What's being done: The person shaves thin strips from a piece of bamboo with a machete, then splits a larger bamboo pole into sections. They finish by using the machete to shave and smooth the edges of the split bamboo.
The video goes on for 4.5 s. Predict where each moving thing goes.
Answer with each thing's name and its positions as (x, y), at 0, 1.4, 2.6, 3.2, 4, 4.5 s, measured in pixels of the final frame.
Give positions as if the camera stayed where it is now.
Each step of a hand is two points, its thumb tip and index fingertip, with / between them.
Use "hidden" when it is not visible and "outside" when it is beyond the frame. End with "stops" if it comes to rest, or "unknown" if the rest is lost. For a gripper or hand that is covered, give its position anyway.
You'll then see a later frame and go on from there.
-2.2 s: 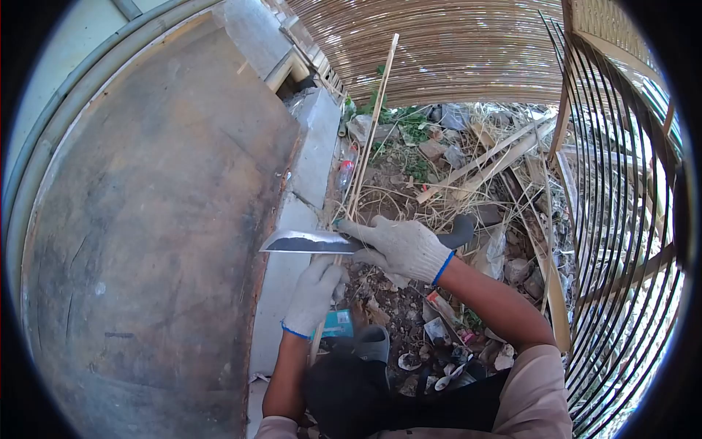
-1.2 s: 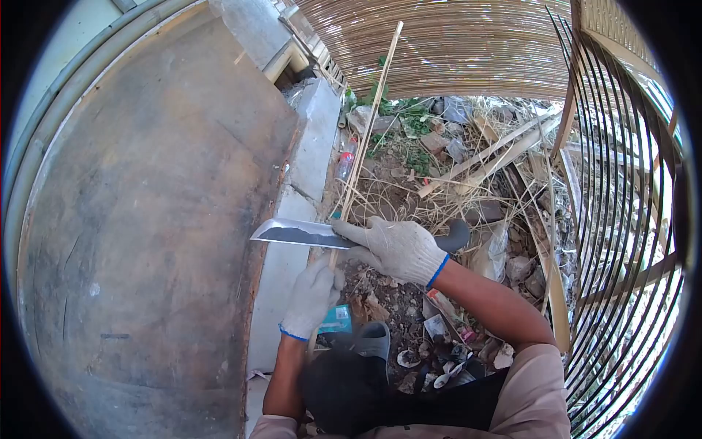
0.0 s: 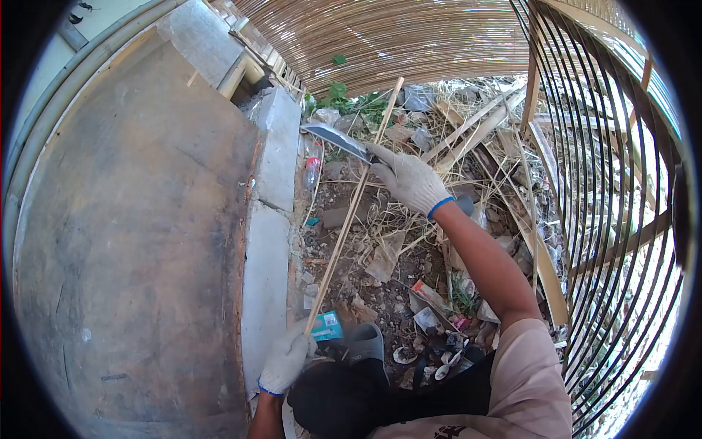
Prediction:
machete: (367, 156) (392, 166) (432, 122) (382, 125) (340, 174) (351, 167)
thin bamboo strip: (350, 217) (350, 258) (348, 256) (326, 264) (309, 267) (315, 268)
left hand: (302, 337)/(318, 325) (272, 389)/(287, 379) (273, 400)/(289, 397) (326, 269)/(328, 247) (318, 221)/(332, 226) (327, 231)/(338, 232)
right hand: (376, 168)/(373, 146) (406, 172)/(416, 136) (416, 124)/(420, 138) (362, 139)/(373, 157) (330, 194)/(362, 176) (343, 181)/(375, 173)

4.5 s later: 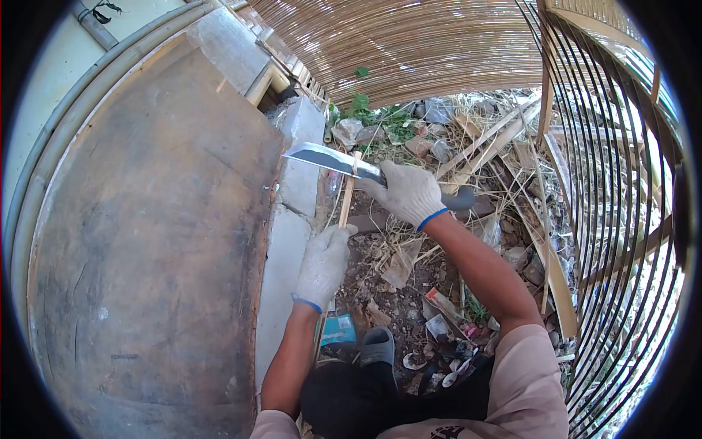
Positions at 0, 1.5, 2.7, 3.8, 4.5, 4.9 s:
machete: (371, 173) (426, 145) (375, 190) (414, 139) (366, 207) (396, 144)
thin bamboo strip: (332, 266) (326, 278) (347, 273) (337, 277) (343, 272) (352, 277)
left hand: (345, 231)/(356, 234) (337, 248)/(344, 247) (359, 247)/(370, 253) (344, 247)/(357, 253) (343, 241)/(355, 259) (352, 254)/(361, 272)
right hand: (362, 186)/(393, 180) (429, 152)/(449, 167) (373, 198)/(400, 194) (415, 149)/(437, 158) (359, 222)/(387, 207) (384, 161)/(411, 162)

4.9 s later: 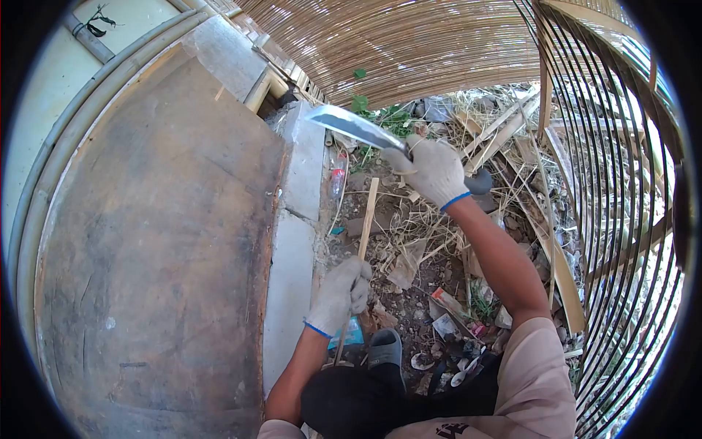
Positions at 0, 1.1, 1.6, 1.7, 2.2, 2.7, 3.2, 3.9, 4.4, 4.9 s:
machete: (395, 145) (409, 118) (360, 204) (361, 185) (369, 202) (383, 162) (368, 209) (390, 164) (377, 168) (372, 210)
left hand: (355, 258)/(365, 275) (350, 252)/(357, 275) (347, 245)/(353, 269) (347, 248)/(353, 273) (350, 248)/(361, 267) (351, 253)/(360, 273) (351, 249)/(361, 270) (353, 251)/(361, 272) (349, 247)/(357, 272) (346, 248)/(351, 274)
right hand: (383, 163)/(411, 163) (407, 123)/(426, 141) (358, 221)/(387, 203) (358, 199)/(389, 186) (363, 218)/(395, 200) (386, 170)/(416, 166) (361, 230)/(393, 207) (387, 180)/(417, 173) (370, 181)/(403, 173) (368, 228)/(399, 206)

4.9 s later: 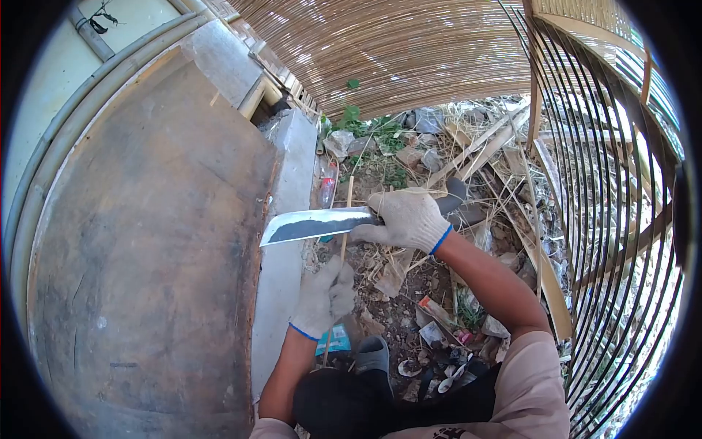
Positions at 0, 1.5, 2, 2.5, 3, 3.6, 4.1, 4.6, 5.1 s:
machete: (360, 218) (394, 157) (370, 201) (418, 135) (413, 252) (423, 273) stops
thin bamboo strip: (339, 280) (358, 278) (339, 275) (342, 289) (311, 242) (221, 161) (391, 121) (445, 196) (493, 180)
left hand: (335, 255)/(339, 280) (358, 273)/(372, 280) (344, 268)/(352, 281) (346, 282)/(353, 294) (315, 216)/(331, 218) unknown
right hand: (356, 236)/(387, 216) (378, 167)/(386, 181) (371, 213)/(361, 187) (423, 149)/(422, 134) (409, 259)/(419, 248) (400, 213)/(413, 192) (513, 263)/(520, 240) (520, 351)/(518, 352) (529, 319)/(523, 328)

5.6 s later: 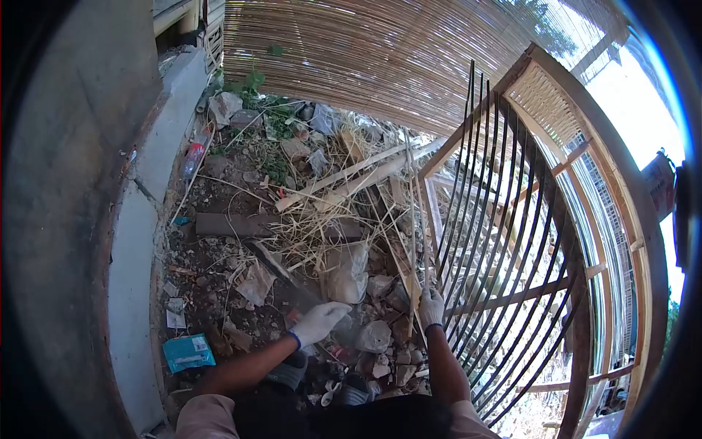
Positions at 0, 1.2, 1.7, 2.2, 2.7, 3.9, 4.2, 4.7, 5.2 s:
thin bamboo strip: (423, 236) (420, 235) (421, 230) (477, 185) (636, 114) (653, 184) (651, 172) stops
thin bamboo strip: (414, 241) (411, 234) (417, 229) (469, 183) (617, 111) (652, 189) (649, 176) stops
wide split bamboo piece: (397, 250) (397, 250) (397, 250) (397, 250) (397, 250) (397, 250) (397, 250) (397, 250) (389, 220)
left hand: (343, 307)/(349, 307) (318, 281)/(323, 284) (315, 284)/(320, 285) (327, 288)/(332, 290) (357, 291)/(367, 291) (345, 284)/(353, 288) (320, 257)/(327, 259) (294, 205)/(281, 189) (306, 212)/(283, 188)
right hand: (426, 287)/(421, 294) (412, 300)/(417, 305) (418, 303)/(423, 305) (446, 308)/(448, 309) (611, 197)/(600, 195) (655, 198)/(656, 173) (633, 238)/(609, 201) (389, 295)/(398, 294) (405, 299)/(422, 291)

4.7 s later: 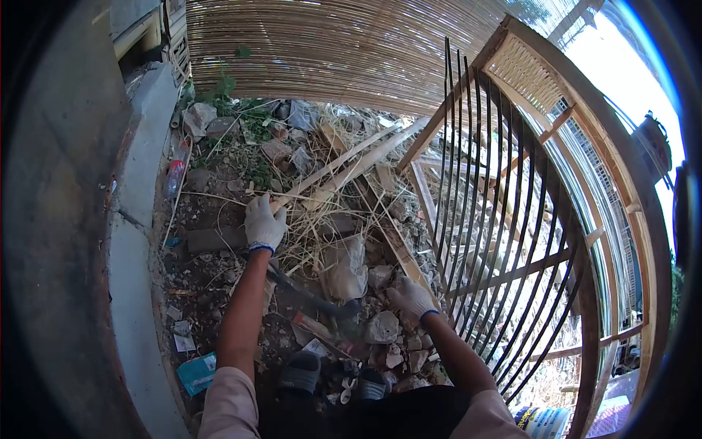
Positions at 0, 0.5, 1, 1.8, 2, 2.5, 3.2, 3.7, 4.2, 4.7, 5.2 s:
wide split bamboo piece: (386, 225) (381, 220) (386, 223) (413, 254) (427, 252) (428, 280) stops
pair of bamboo slats: (346, 169) (346, 169) (353, 164) (376, 174) (391, 196) (399, 215) (395, 218) (389, 220) (383, 222) (389, 216) (389, 212)
tuft of bamboo shavings: hidden hidden hidden hidden hidden (413, 283) (417, 306) (498, 242) (325, 131) hidden hidden
left hand: (283, 209)/(267, 195) (296, 214)/(269, 193) (324, 206)/(300, 181) (355, 214)/(340, 229) (376, 239)/(368, 248) (398, 276)/(413, 285) (401, 282)/(410, 284) (392, 283)/(390, 295) (375, 272)/(380, 281) (384, 275)/(387, 285) (391, 272)/(381, 275)
right hand: (392, 286)/(400, 283) (408, 287)/(424, 275) (410, 284)/(425, 272) (424, 343)/(442, 341) (434, 333)/(449, 329) (419, 266)/(419, 276) (412, 299)/(416, 293) (502, 248)/(498, 251) (377, 116)/(399, 103) (425, 252)/(434, 263) (416, 246)/(417, 247)

